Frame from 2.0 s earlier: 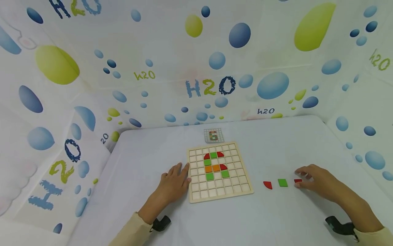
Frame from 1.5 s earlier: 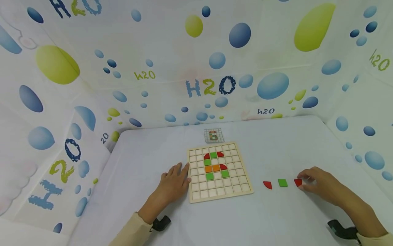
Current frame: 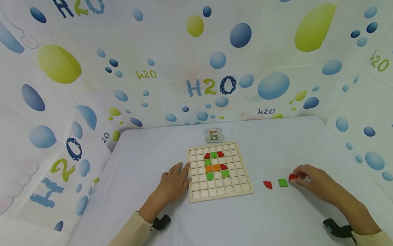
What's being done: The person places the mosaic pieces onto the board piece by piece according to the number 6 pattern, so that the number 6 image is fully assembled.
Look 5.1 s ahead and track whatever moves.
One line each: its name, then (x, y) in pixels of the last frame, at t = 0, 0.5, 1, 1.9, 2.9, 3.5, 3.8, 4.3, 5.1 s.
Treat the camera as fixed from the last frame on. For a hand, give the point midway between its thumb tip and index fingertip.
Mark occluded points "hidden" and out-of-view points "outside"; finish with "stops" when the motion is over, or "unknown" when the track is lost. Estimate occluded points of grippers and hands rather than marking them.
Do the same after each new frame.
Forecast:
red quarter-circle mosaic piece: (293, 177) (277, 171) (252, 172) (231, 179) (227, 181) stops
right hand: (287, 181) (271, 174) (247, 176) (225, 182) (223, 183) (222, 183) (222, 183) (224, 181) (259, 169)

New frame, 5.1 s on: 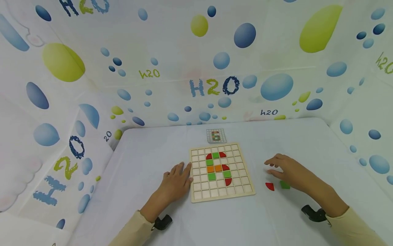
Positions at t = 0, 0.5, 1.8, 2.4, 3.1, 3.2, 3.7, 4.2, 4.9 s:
green square mosaic piece: (285, 184) (285, 184) (286, 183) (279, 176) (259, 172) (253, 172) (240, 173) (228, 178) (222, 181)
right hand: (262, 171) (276, 178) (280, 185) (274, 178) (254, 174) (248, 175) (235, 176) (223, 181) (217, 183)

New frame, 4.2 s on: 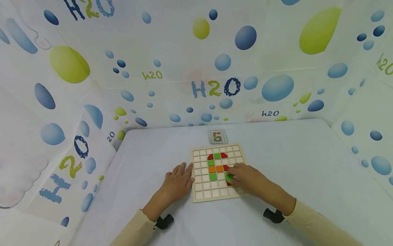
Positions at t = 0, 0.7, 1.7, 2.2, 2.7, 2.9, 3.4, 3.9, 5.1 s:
green square mosaic piece: (230, 178) (223, 181) stops
right hand: (224, 181) (218, 183) (218, 184) (217, 185) (217, 185) (221, 182) (248, 175) (263, 185) (265, 189)

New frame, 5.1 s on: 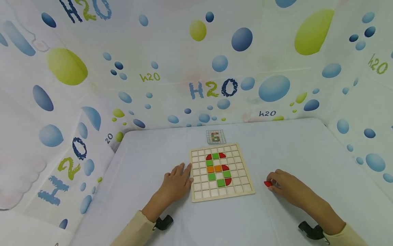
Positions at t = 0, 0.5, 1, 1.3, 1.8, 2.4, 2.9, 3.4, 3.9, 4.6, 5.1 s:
red quarter-circle mosaic piece: (268, 183) (267, 181) (258, 177) (249, 176) (236, 175) (220, 180) (213, 183) stops
right hand: (263, 187) (262, 185) (252, 181) (243, 179) (231, 178) (215, 183) (208, 186) stops

